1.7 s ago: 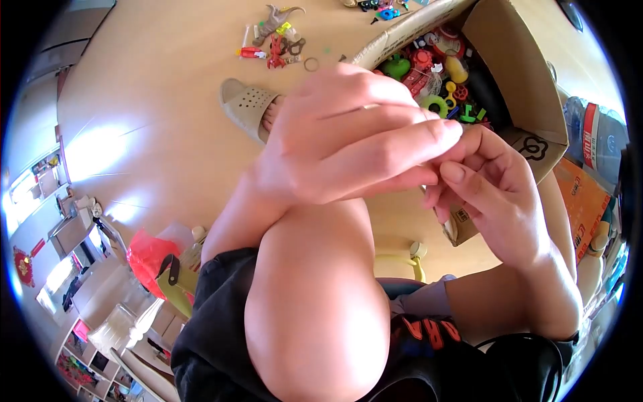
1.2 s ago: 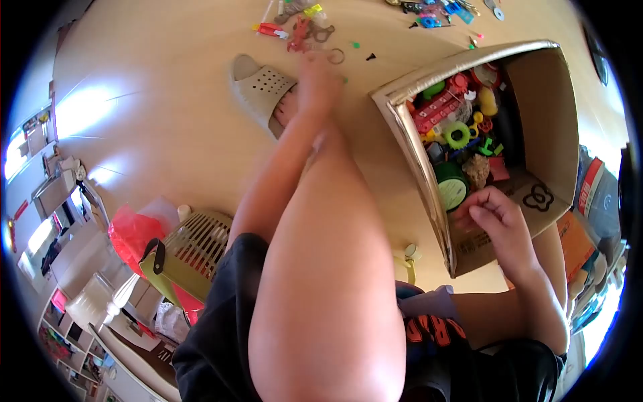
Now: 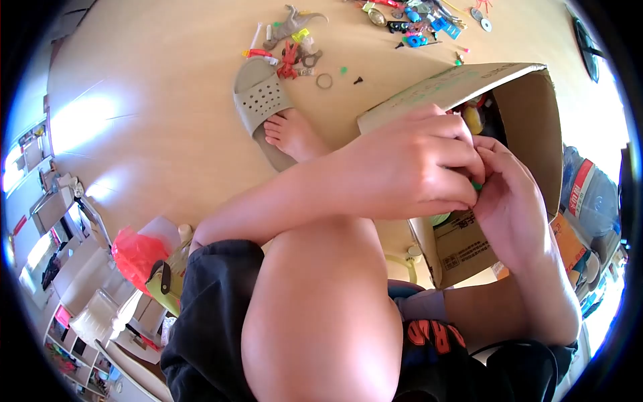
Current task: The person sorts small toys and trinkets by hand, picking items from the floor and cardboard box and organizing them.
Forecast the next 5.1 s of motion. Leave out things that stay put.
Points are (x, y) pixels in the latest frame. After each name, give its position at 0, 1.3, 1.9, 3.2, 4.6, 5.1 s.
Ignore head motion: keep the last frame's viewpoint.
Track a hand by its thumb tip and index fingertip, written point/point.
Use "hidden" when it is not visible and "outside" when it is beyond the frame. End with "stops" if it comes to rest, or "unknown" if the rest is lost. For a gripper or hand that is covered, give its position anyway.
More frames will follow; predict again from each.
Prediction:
metal key ring: (325, 80) hidden (461, 201) hidden hidden hidden
small black screw: (358, 80) (358, 80) (358, 80) (358, 80) (366, 84) (375, 75)
left hand: (463, 192)/(473, 189) (322, 84)/(321, 92) (462, 199)/(470, 199) (344, 71)/(333, 63) (362, 83)/(359, 76) (367, 92)/(368, 85)
right hand: (494, 150)/(466, 142) (478, 192)/(471, 180) (468, 223)/(460, 216) (470, 149)/(466, 150) (424, 197)/(427, 192) (417, 201)/(418, 192)

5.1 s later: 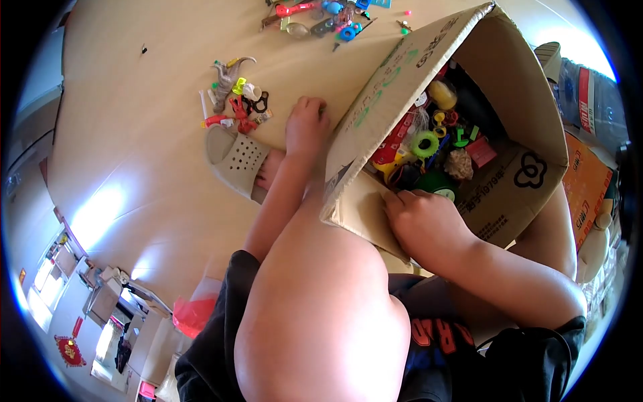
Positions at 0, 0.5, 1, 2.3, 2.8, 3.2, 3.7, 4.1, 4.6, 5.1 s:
small black screw: (314, 107) (296, 119) hidden hidden hidden hidden hidden hidden hidden hidden
red horned action figure: (242, 115) (242, 115) (242, 115) (287, 155) (440, 123) (388, 148) (378, 163) hidden hidden hidden
small printed card tag: (264, 117) (264, 117) (264, 117) (264, 117) (264, 117) (264, 117) (264, 117) (275, 112) (392, 167) (422, 132)
black looped plastic toy: (259, 103) (259, 103) (259, 103) (259, 103) (259, 103) (259, 103) (259, 103) (262, 107) (265, 114) (269, 121)
left hand: (324, 112)/(322, 105) (291, 132)/(277, 122) (395, 189)/(406, 176) (300, 179)/(228, 194) (272, 101)/(256, 88) (267, 135)/(255, 112) (280, 122)/(269, 109) (273, 114)/(268, 114) (368, 159)/(362, 135) (252, 104)/(257, 102)
right hand: (401, 219)/(401, 208) (404, 146)/(378, 143) (426, 140)/(405, 148) (398, 161)/(378, 151) (464, 87)/(454, 94) (390, 153)/(397, 137) (384, 173)/(374, 155) (386, 155)/(378, 147) (414, 190)/(401, 177) (429, 151)/(423, 147)

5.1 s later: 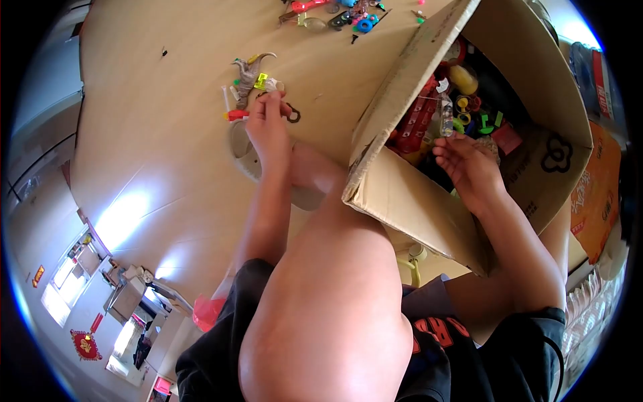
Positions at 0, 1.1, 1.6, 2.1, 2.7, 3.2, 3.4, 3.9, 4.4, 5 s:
black looped plastic toy: (291, 113) (463, 185) (477, 142) hidden hidden hidden hidden hidden hidden hidden
dark spinning top ring: (265, 102) (265, 102) (265, 102) (265, 102) (267, 110) (306, 148) (413, 176) (442, 153) (409, 121) (409, 121)
left hand: (274, 95)/(279, 94) (440, 200)/(457, 165) (429, 169)/(444, 150) (264, 123)/(259, 115) (273, 117)/(255, 103) (277, 189)/(247, 113) (393, 216)/(393, 158) (418, 169)/(450, 130) (272, 145)/(262, 141) (244, 88)/(210, 92)
right hand: (454, 136)/(447, 133) (463, 180)/(435, 162) (480, 145)/(471, 133) (508, 124)/(505, 113) (426, 155)/(412, 130) (395, 201)/(403, 155) (415, 211)/(416, 188) (417, 152)/(406, 135) (471, 196)/(469, 181) (421, 225)/(372, 179)

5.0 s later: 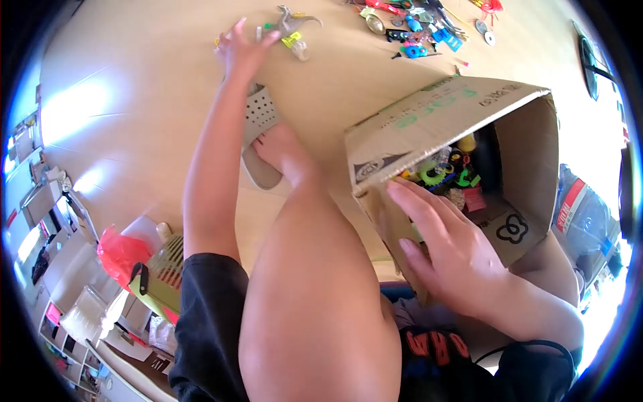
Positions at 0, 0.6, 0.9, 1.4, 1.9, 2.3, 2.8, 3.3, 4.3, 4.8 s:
gray toy dinosaur: (288, 23) (288, 23) (330, 31) (534, 216) (506, 214) (496, 160) (490, 146) hidden hidden (489, 143)
small white tube: (258, 33) (287, 39) (312, 55) (382, 204) (485, 190) (482, 152) (467, 181) (481, 196) (481, 119) hidden
red and white plastic toy: (220, 43) (283, 68) (315, 91) (338, 110) (389, 157) (469, 251) (416, 286) (428, 261) (444, 220) (476, 226)
left hand: (274, 35)/(239, 19) (300, 48)/(288, 36) (327, 57)/(314, 51) (434, 232)/(430, 177) (488, 211)/(490, 201) (513, 176)/(502, 167) (479, 199)/(481, 193) (464, 214)/(484, 199) (425, 219)/(444, 217) (456, 197)/(453, 189)
right hand: (412, 243)/(400, 187) (426, 243)/(418, 204) (441, 245)/(443, 209) (565, 201)/(545, 153) (525, 193)/(506, 211) (506, 181)/(499, 187) (494, 159)/(486, 154) (503, 200)/(502, 175) (490, 130)/(478, 139) (488, 222)/(467, 208)

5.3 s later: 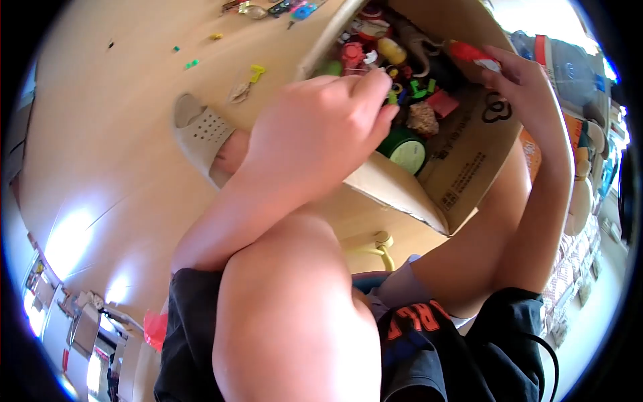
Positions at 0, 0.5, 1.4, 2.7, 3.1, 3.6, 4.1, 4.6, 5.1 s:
red and white plastic toy: (472, 55) (444, 69) (434, 98) hidden hidden (409, 98) stops
small clear plastic bottle: (240, 92) (240, 92) (240, 87) (379, 85) (386, 93) hidden hidden hidden hidden
thin white plastic stick: (239, 82) (239, 82) (239, 82) (239, 82) (239, 82) (255, 36) (417, 79) (387, 99) hidden
left hand: (387, 110)/(378, 99) (392, 135)/(386, 130) (245, 98)/(233, 83) (246, 104)/(222, 86) (250, 97)/(241, 95) (245, 59)/(241, 63) (371, 78)/(382, 65) (295, 14)/outside (262, 81)/(254, 67)
right hand: (490, 69)/(485, 49) (465, 74)/(465, 63) (421, 126)/(420, 106) (378, 101)/(388, 88) (381, 96)/(383, 81) (436, 107)/(452, 117) (426, 78)/(434, 92) (424, 105)/(420, 105) (432, 91)/(419, 89)

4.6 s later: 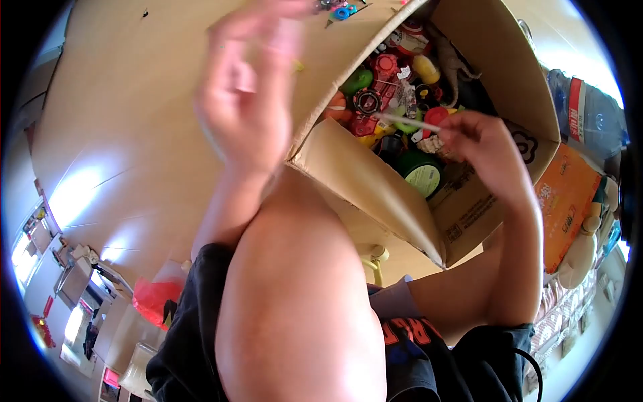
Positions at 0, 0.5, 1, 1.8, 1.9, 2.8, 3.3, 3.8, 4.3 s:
thin white plastic stick: (408, 122) hidden hidden hidden hidden hidden hidden hidden (313, 34)
neon yellow plastic piece: (298, 66) (292, 67) outside (375, 116) (366, 126) hidden hidden hidden (276, 54)
bright green double bead: (222, 47) (222, 47) (222, 47) (222, 47) (222, 47) hidden hidden (201, 33) (201, 30)
left hand: (318, 24)/(327, 5) (288, 76)/(282, 62) (289, 6)/outside (361, 4)/(350, 7) (325, 13)/(314, 8) (227, 47)/(220, 45) (240, 51)/(233, 51) (194, 33)/(189, 33) (208, 30)/(204, 26)
right hand: (445, 135)/(441, 133) (456, 120)/(444, 115) (465, 61)/(446, 54) (382, 120)/(385, 107) (372, 129)/(376, 115) (350, 133)/(357, 124) (333, 127)/(332, 107) (291, 121)/(304, 106) (176, 114)/(271, 48)

